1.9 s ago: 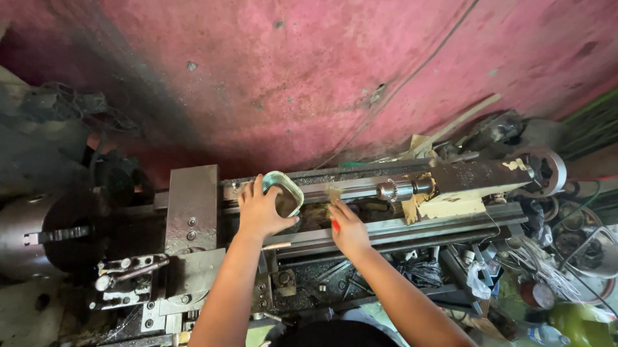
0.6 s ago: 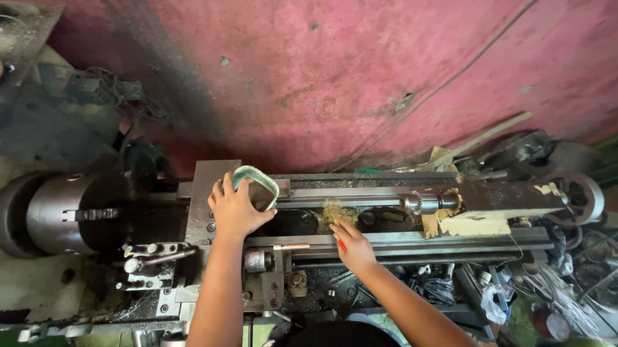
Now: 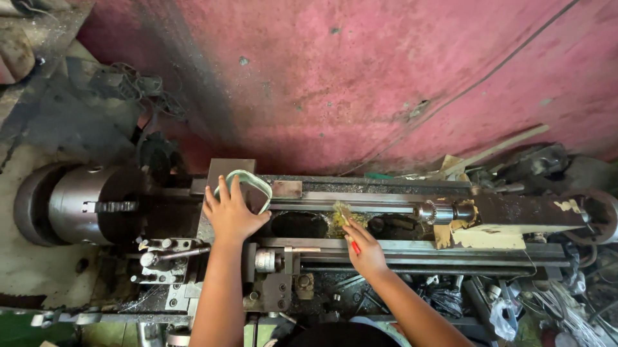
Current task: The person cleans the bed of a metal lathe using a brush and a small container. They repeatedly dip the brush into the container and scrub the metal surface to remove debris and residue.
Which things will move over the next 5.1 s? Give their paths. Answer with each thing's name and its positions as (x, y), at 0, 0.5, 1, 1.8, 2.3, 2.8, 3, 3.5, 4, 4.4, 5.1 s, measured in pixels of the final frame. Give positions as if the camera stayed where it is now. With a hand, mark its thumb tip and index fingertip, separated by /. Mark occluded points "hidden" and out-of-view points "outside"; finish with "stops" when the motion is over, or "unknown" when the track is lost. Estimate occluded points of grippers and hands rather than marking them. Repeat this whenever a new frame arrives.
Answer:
small pale green plastic container: (248, 193) (247, 195) (248, 195) (240, 191) (240, 191) (235, 190) (230, 189) (236, 189) (246, 190) (249, 190) (252, 188)
paintbrush with red-tipped handle: (347, 225) (346, 225) (335, 219) (291, 189) (297, 185) (291, 185) (279, 209) (294, 219) (282, 226) (311, 225) (313, 213)
left hand: (269, 216)/(236, 179) (266, 222)/(234, 186) (269, 224)/(236, 183) (261, 214)/(233, 184) (261, 216)/(235, 184) (258, 209)/(226, 183) (256, 207)/(223, 184) (257, 212)/(229, 184) (263, 217)/(240, 187) (265, 218)/(244, 186) (270, 216)/(248, 185)
right hand: (348, 238)/(343, 228) (345, 236)/(341, 226) (336, 233)/(330, 224) (300, 203)/(289, 200) (303, 198)/(293, 193) (296, 200)/(287, 195) (285, 222)/(275, 216) (305, 233)/(297, 232) (294, 242)/(283, 242) (323, 247)/(307, 239) (318, 218)/(318, 211)

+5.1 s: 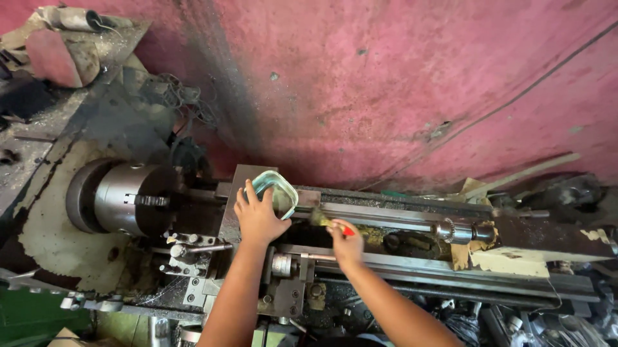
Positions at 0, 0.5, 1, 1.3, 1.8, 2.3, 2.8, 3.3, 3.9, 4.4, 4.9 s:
small pale green plastic container: (274, 195) (279, 196) (297, 197) (306, 197) (310, 201) (323, 204) (328, 206) stops
paintbrush with red-tipped handle: (330, 224) (317, 229) (358, 230) (341, 233) (366, 237) (389, 239) (422, 247) (445, 254) (437, 247) (391, 239) (386, 240)
left hand: (289, 223)/(271, 191) (293, 223)/(275, 192) (307, 227)/(293, 193) (317, 227)/(303, 193) (321, 229)/(307, 196) (332, 235)/(321, 199) (337, 236)/(325, 202) stops
right hand: (335, 229)/(335, 222) (308, 228)/(308, 221) (359, 240)/(360, 231) (338, 234)/(337, 226) (362, 244)/(365, 238) (392, 246)/(392, 239) (425, 254)/(425, 248) (447, 255)/(446, 249) (436, 254)/(436, 249) (388, 249)/(386, 242) (384, 248)/(382, 242)

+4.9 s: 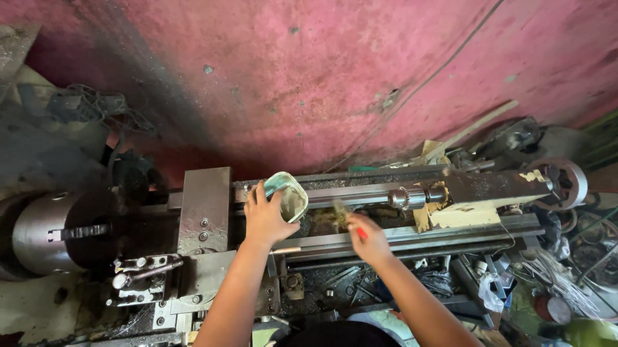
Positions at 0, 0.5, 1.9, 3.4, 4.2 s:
small pale green plastic container: (286, 197) (283, 196) (279, 194) (264, 189) (268, 189)
paintbrush with red-tipped handle: (349, 218) (352, 209) (348, 209) (317, 195) (310, 200)
left hand: (300, 226)/(282, 194) (296, 225)/(279, 194) (295, 223)/(275, 193) (283, 213)/(260, 190) (289, 214)/(266, 190)
right hand: (348, 226)/(345, 221) (370, 210)/(363, 206) (362, 215)/(352, 224) (328, 203)/(313, 201) (321, 204)/(304, 206)

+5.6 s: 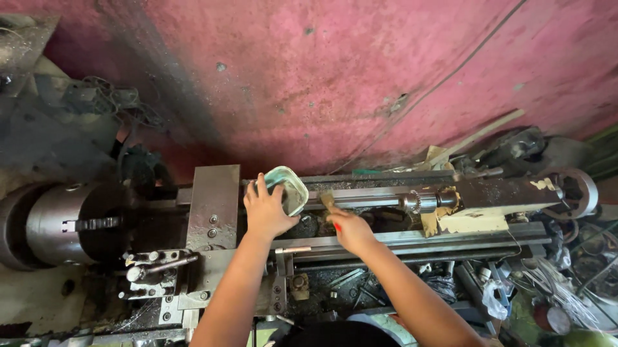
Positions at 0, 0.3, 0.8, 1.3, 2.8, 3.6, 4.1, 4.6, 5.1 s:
paintbrush with red-tipped handle: (332, 209) (344, 203) (339, 212) (344, 209) (355, 201) (372, 197) (376, 200) (358, 212) (351, 204)
right hand: (337, 228)/(327, 222) (345, 222)/(338, 215) (339, 231)/(332, 226) (344, 230)/(338, 223) (358, 218)/(352, 212) (371, 217)/(365, 207) (372, 218)/(368, 215) (357, 224)/(350, 218) (350, 213)/(347, 210)

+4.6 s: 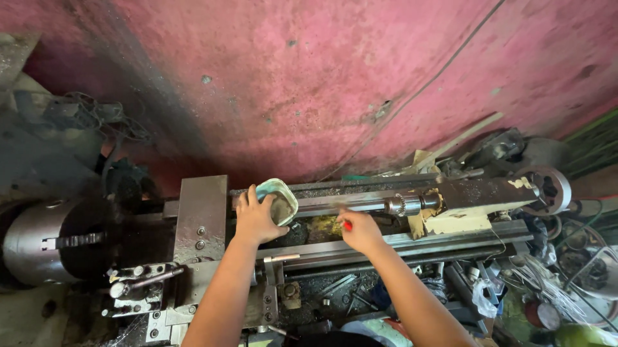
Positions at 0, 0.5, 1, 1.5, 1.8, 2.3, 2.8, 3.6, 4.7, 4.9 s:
small pale green plastic container: (276, 202) (275, 202) (275, 203) (259, 194) stops
paintbrush with red-tipped handle: (345, 217) (338, 209) (346, 204) (314, 205) (304, 206) (295, 205) stops
left hand: (288, 232)/(273, 199) (288, 232)/(273, 199) (287, 232)/(271, 200) (276, 221)/(255, 194) (277, 221)/(254, 198) stops
right hand: (345, 228)/(337, 223) (337, 218)/(334, 215) (345, 216)/(340, 211) (312, 221)/(308, 216) (302, 220)/(298, 217) (299, 220)/(291, 220) (302, 230)/(298, 228) (301, 220)/(294, 218) (300, 231)/(293, 229) (306, 225)/(297, 225)

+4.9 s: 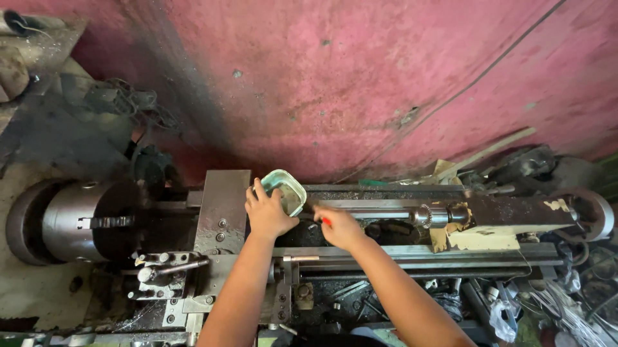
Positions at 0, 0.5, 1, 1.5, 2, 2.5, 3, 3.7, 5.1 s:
small pale green plastic container: (283, 194) (283, 193) (283, 193) (292, 198) (296, 204) (289, 199) (284, 199) (288, 197) (311, 200)
paintbrush with red-tipped handle: (318, 210) (318, 206) (322, 206) (329, 212) (328, 216) (334, 211) (333, 209) (319, 222) (361, 210)
left hand: (300, 220)/(279, 197) (299, 219)/(279, 198) (298, 220)/(280, 198) (301, 229)/(288, 198) (298, 235)/(293, 196) (303, 232)/(283, 183) (304, 232)/(279, 182) (297, 227)/(281, 186) (316, 233)/(308, 189)
right hand: (326, 227)/(317, 226) (322, 224)/(315, 223) (327, 223)/(319, 221) (333, 233)/(326, 232) (335, 232)/(326, 235) (336, 227)/(331, 226) (338, 226)/(330, 225) (323, 238)/(318, 240) (358, 227)/(354, 223)

